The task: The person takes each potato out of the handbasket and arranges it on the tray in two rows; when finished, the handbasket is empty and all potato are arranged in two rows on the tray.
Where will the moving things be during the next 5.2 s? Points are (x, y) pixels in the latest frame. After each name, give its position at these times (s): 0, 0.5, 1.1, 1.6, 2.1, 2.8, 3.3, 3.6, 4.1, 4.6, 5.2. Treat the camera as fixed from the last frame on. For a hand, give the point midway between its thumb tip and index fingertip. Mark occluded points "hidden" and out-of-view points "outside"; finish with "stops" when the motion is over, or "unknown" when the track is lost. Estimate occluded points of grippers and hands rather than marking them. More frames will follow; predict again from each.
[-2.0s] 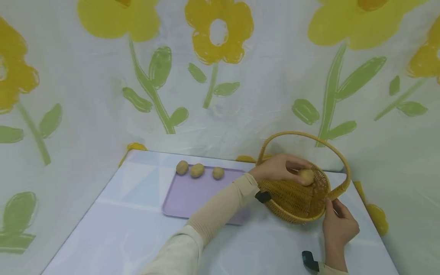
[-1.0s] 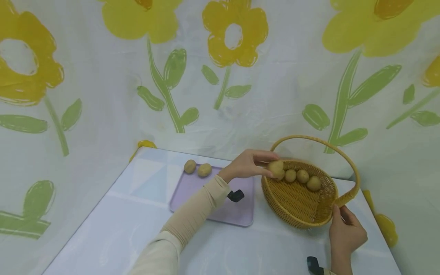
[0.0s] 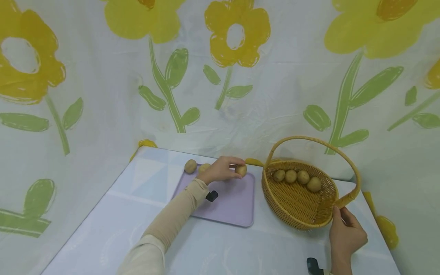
left hand: (243, 172) (240, 176) (241, 179) (241, 178) (251, 176) (282, 168) (298, 167) (304, 169) (317, 172) (323, 177) (323, 180)

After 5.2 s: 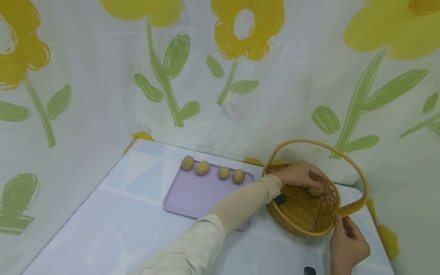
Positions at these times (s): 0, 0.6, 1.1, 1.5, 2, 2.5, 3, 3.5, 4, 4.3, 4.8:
left hand: (326, 186) (323, 189) (322, 189) (321, 190) (319, 191) (318, 190) stops

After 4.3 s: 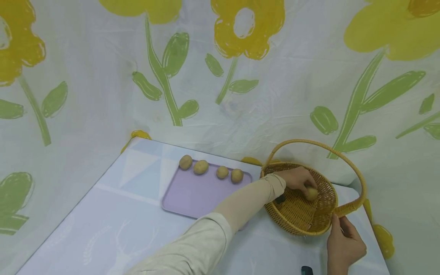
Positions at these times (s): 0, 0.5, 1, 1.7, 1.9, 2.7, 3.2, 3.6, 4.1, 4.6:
yellow-brown potato: (311, 194) (314, 193) (317, 191) (316, 188) (301, 185) (233, 186) (198, 180) (180, 176) stops
left hand: (312, 194) (314, 192) (317, 191) (314, 185) (298, 182) (231, 184) (196, 177) (179, 174) stops

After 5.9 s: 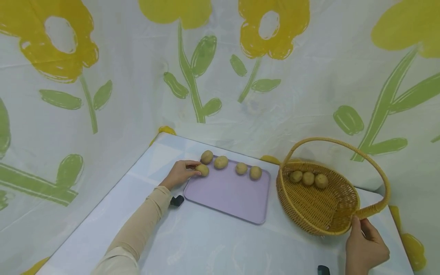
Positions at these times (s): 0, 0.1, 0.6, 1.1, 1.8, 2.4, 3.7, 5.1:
left hand: (199, 169) (199, 169) (198, 169) (197, 166) (223, 159) (275, 156) (333, 172) (339, 176)

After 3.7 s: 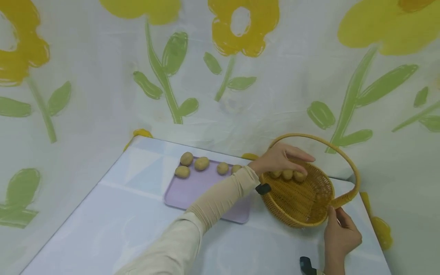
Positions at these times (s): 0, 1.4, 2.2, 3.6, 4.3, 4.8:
left hand: (309, 167) (315, 170) (309, 177) (303, 177) (304, 177) (308, 176)

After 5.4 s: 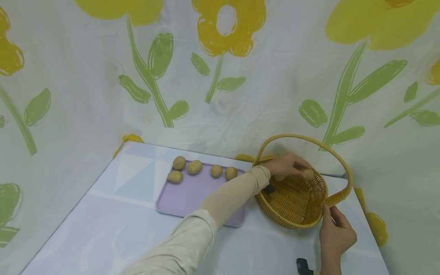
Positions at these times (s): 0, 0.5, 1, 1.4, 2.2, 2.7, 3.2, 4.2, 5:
yellow-brown potato: (307, 174) (313, 174) (312, 177) (303, 179) (260, 178) (218, 173) (198, 171) (192, 172) (191, 176)
left hand: (309, 174) (312, 173) (309, 176) (299, 177) (254, 179) (213, 174) (193, 172) (187, 172) (189, 176)

